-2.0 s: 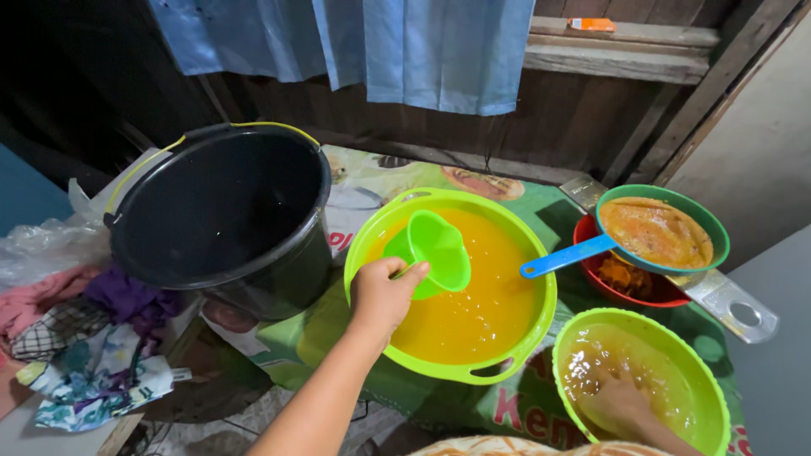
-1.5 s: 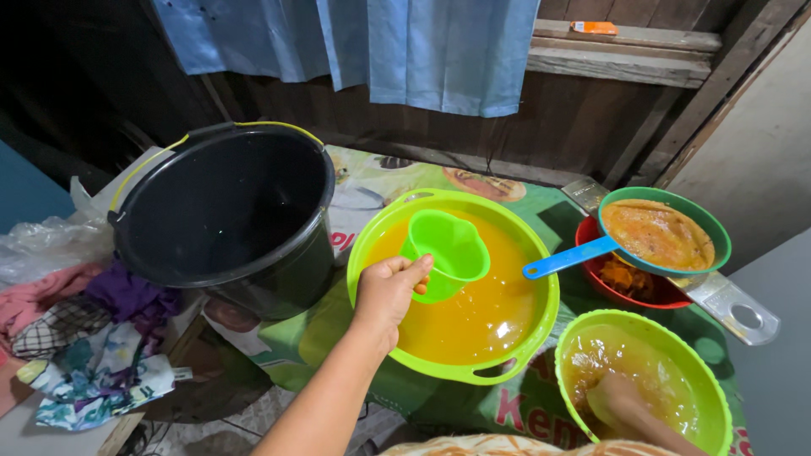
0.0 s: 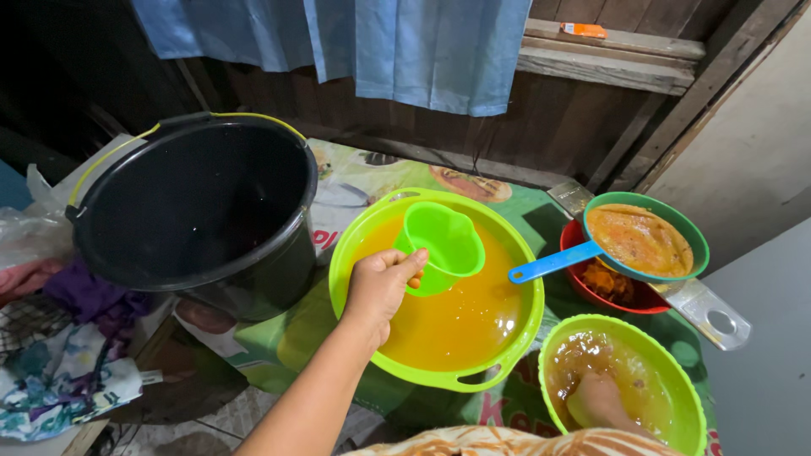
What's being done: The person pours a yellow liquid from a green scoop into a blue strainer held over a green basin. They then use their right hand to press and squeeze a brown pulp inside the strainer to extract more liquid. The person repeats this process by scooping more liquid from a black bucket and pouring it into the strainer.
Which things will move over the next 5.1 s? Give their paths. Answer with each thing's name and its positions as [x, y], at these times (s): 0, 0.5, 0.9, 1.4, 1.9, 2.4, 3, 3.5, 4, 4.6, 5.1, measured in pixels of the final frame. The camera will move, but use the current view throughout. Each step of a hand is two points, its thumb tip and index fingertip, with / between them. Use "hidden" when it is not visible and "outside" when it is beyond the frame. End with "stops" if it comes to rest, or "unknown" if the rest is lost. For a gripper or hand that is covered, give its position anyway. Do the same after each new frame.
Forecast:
green plastic scoop: [440, 246] [440, 247] [441, 248] [445, 251] [447, 255] [445, 260] [447, 263] [442, 264] [448, 266] stops
left hand: [424, 255]/[419, 274] [425, 256]/[419, 276] [425, 257]/[419, 278] [428, 259]/[422, 280] [429, 262]/[421, 284] [428, 266]/[421, 288] [430, 270]/[422, 290] [424, 269]/[418, 291] [432, 270]/[425, 292] stops
right hand: [574, 391]/[579, 383] [586, 391]/[592, 384] [586, 386]/[589, 382] [603, 373]/[601, 366] [603, 369]/[597, 362] [600, 370]/[608, 364] [609, 359]/[606, 344] [639, 295]/[633, 290] [591, 356]/[595, 344] [576, 416]/[574, 406] [576, 376]/[572, 384]

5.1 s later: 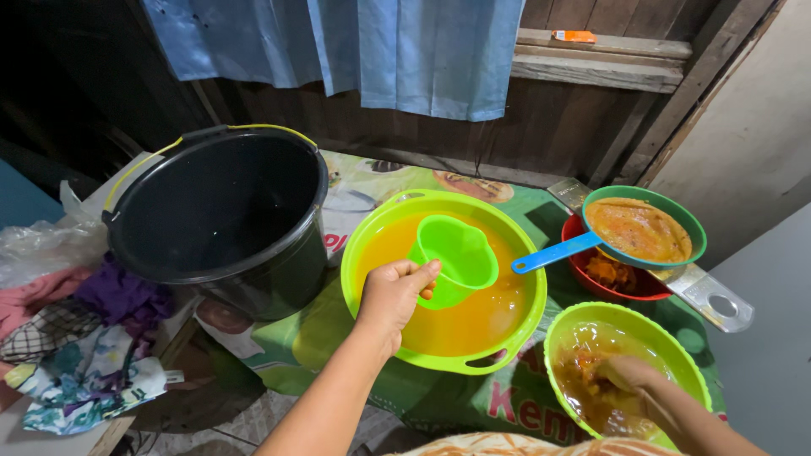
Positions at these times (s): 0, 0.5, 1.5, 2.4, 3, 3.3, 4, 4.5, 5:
right hand: [583, 369]/[579, 377] [593, 360]/[585, 351] [594, 357]/[586, 349] [597, 356]/[591, 356] [599, 360]/[600, 362] [599, 365]/[593, 357] [591, 357]/[590, 357] [607, 373]/[609, 364] [599, 336]/[603, 335]

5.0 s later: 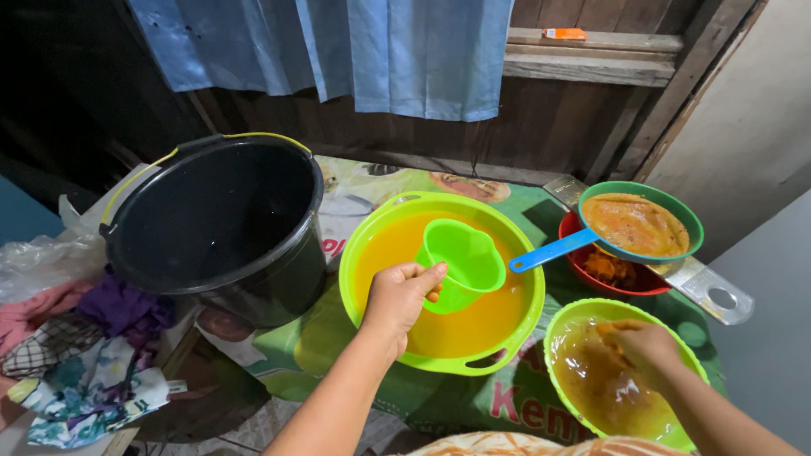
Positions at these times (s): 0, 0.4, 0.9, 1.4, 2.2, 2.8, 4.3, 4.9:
right hand: [605, 333]/[608, 332] [644, 268]/[640, 271] [589, 344]/[585, 330] [585, 403]/[583, 388] [610, 350]/[595, 360] [605, 365]/[608, 359] [618, 355]/[609, 353] [604, 350]/[611, 343]

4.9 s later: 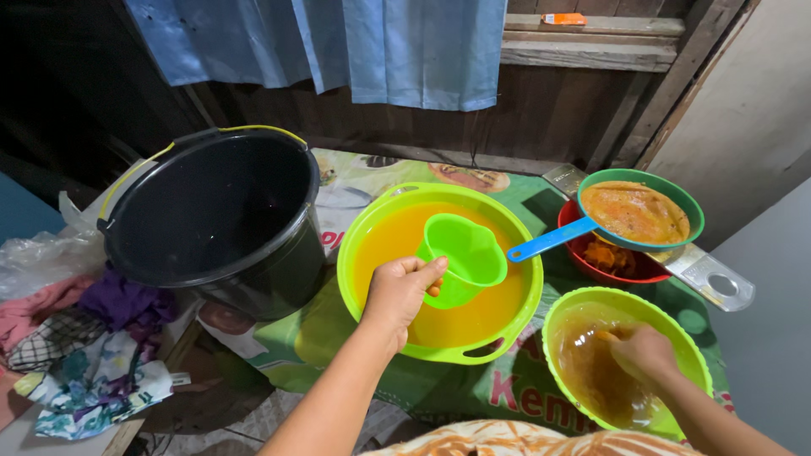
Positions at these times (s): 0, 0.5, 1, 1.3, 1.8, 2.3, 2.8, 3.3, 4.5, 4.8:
right hand: [604, 338]/[611, 331] [582, 379]/[584, 367] [594, 365]/[579, 354] [591, 355]/[576, 346] [592, 353]/[580, 335] [613, 371]/[588, 339] [624, 306]/[616, 309] [648, 255]/[642, 253] [588, 400]/[584, 398] [598, 349]/[579, 345]

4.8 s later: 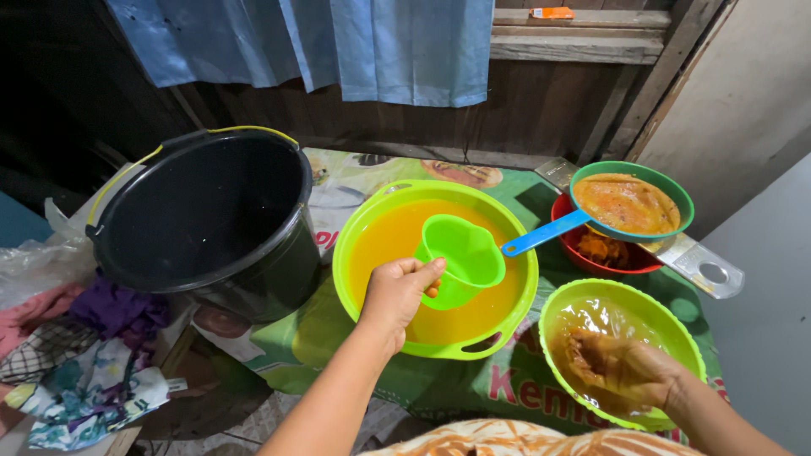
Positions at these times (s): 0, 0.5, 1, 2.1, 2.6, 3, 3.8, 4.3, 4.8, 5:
right hand: [592, 342]/[574, 338] [603, 340]/[599, 335] [612, 345]/[599, 331] [578, 387]/[584, 385] [581, 363]/[574, 367] [595, 345]/[587, 334] [601, 335]/[592, 327] [595, 314]/[586, 309] [593, 305]/[586, 307] [593, 301]/[591, 309]

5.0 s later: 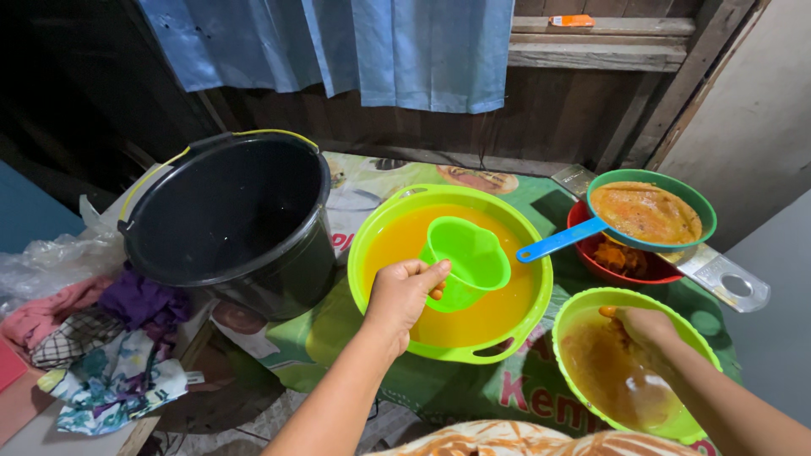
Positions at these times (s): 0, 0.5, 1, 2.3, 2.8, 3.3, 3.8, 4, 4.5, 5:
green plastic scoop: [465, 260] [465, 262] [471, 266] [475, 263] [472, 256] [491, 254] [571, 256] [606, 261] [671, 262] [708, 297]
left hand: [448, 266]/[443, 285] [448, 266]/[442, 287] [453, 270]/[446, 290] [456, 266]/[450, 286] [455, 260]/[449, 280] [474, 260]/[467, 281] [541, 264]/[531, 287] [574, 269]/[563, 292] [655, 287]/[635, 296] [614, 267]/[591, 242]
right hand: [609, 309]/[607, 317] [585, 333]/[601, 320] [591, 394]/[589, 389] [619, 361]/[610, 341] [636, 279]/[631, 276] [641, 330]/[636, 312] [649, 357]/[641, 346] [653, 364]/[642, 350] [684, 302]/[629, 317] [716, 329]/[677, 327]

